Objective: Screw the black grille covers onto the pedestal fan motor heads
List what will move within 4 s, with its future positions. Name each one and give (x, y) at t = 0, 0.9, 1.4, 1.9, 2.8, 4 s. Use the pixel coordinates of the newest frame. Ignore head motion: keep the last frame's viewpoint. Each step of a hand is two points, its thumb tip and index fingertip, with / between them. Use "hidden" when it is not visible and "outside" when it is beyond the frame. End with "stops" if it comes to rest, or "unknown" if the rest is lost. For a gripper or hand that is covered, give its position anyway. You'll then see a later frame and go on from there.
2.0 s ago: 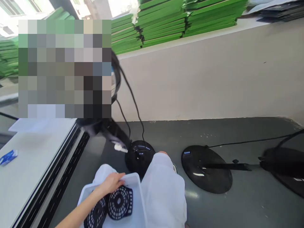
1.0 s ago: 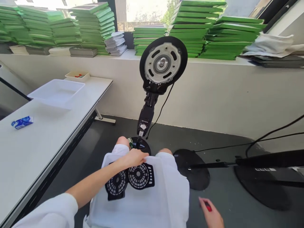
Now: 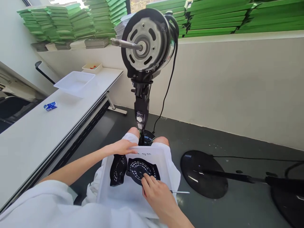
white plastic tray: (135, 181) (129, 149) stops
black round grille cover: (142, 172) (128, 122) (137, 31) (144, 39) (154, 40) (157, 43)
red-handled screwdriver: (171, 192) (148, 143) (174, 65) hidden hidden (172, 71)
left hand: (136, 152)/(136, 149) (113, 128)/(117, 114) (104, 32)/(110, 20) (121, 35)/(124, 33) (126, 20)/(141, 12) (139, 21)/(147, 21)
right hand: (147, 184)/(142, 182) (133, 131)/(140, 126) (142, 40)/(159, 60) (152, 31)/(166, 61) (161, 42)/(178, 37) (167, 40)/(178, 29)

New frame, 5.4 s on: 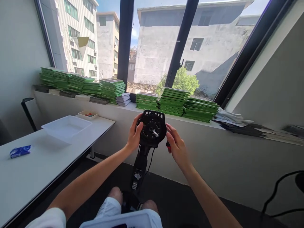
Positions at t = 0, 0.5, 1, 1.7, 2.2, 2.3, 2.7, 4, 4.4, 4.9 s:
white plastic tray: (119, 222) outside outside outside outside outside outside (127, 201) stops
red-handled screwdriver: (168, 145) outside outside outside outside outside hidden (148, 218) (178, 146) (171, 136)
small metal screw: hidden hidden hidden hidden hidden hidden hidden (135, 210) (165, 136) (159, 129)
left hand: (142, 121)/(144, 114) (110, 200)/(116, 189) (104, 226)/(112, 222) (109, 224)/(116, 221) (108, 225)/(116, 221) (108, 225)/(115, 221) (111, 218)/(116, 219) (134, 207)/(136, 213) (135, 124)/(135, 116) (147, 118)/(149, 110)
right hand: (168, 132)/(165, 124) outside outside outside outside unknown

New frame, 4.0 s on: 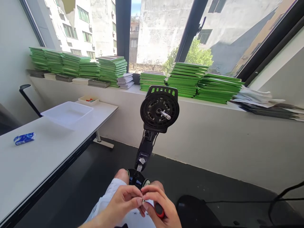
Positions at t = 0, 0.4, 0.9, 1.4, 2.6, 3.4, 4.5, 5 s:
red-handled screwdriver: (159, 211) (204, 135) (190, 122) (189, 117) (182, 115) (210, 120) (198, 109) (196, 110)
small metal screw: (143, 201) (182, 123) (173, 113) hidden hidden hidden hidden hidden
left hand: (142, 199)/(144, 202) (141, 107)/(141, 96) (157, 99)/(161, 87) (157, 97)/(161, 89) (160, 114)/(168, 103) (165, 108)/(168, 105) (164, 108)/(167, 106) (163, 107)/(166, 105)
right hand: (145, 201)/(142, 201) (183, 126)/(182, 126) (174, 113)/(173, 115) (173, 108)/(179, 101) (168, 106)/(172, 102) (221, 97)/(210, 114) (250, 97)/(224, 124) (197, 110)/(193, 115)

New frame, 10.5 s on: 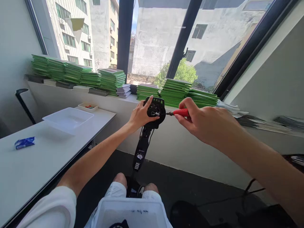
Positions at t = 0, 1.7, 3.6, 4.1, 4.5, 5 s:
red-handled screwdriver: (181, 113) (171, 203) hidden hidden hidden (174, 111)
small metal screw: hidden hidden hidden (145, 198) (151, 190) (162, 109)
left hand: (157, 116)/(151, 94) (128, 158)/(127, 146) unknown
right hand: (174, 112)/(183, 110) (162, 202)/(156, 193) unknown

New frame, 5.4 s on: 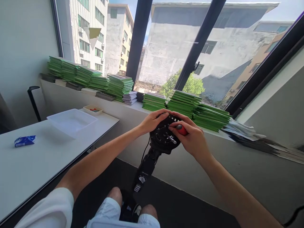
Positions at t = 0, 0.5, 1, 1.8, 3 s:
red-handled screwdriver: (181, 130) (179, 127) (182, 123) (216, 126) (190, 127)
left hand: (169, 114)/(173, 115) (168, 112)/(173, 116) (163, 125)/(165, 122) (167, 124)/(169, 124) (164, 122)/(168, 122)
right hand: (171, 127)/(169, 127) (167, 125)/(170, 123) (167, 122)/(172, 115) (225, 106)/(215, 125) (182, 127)/(191, 121)

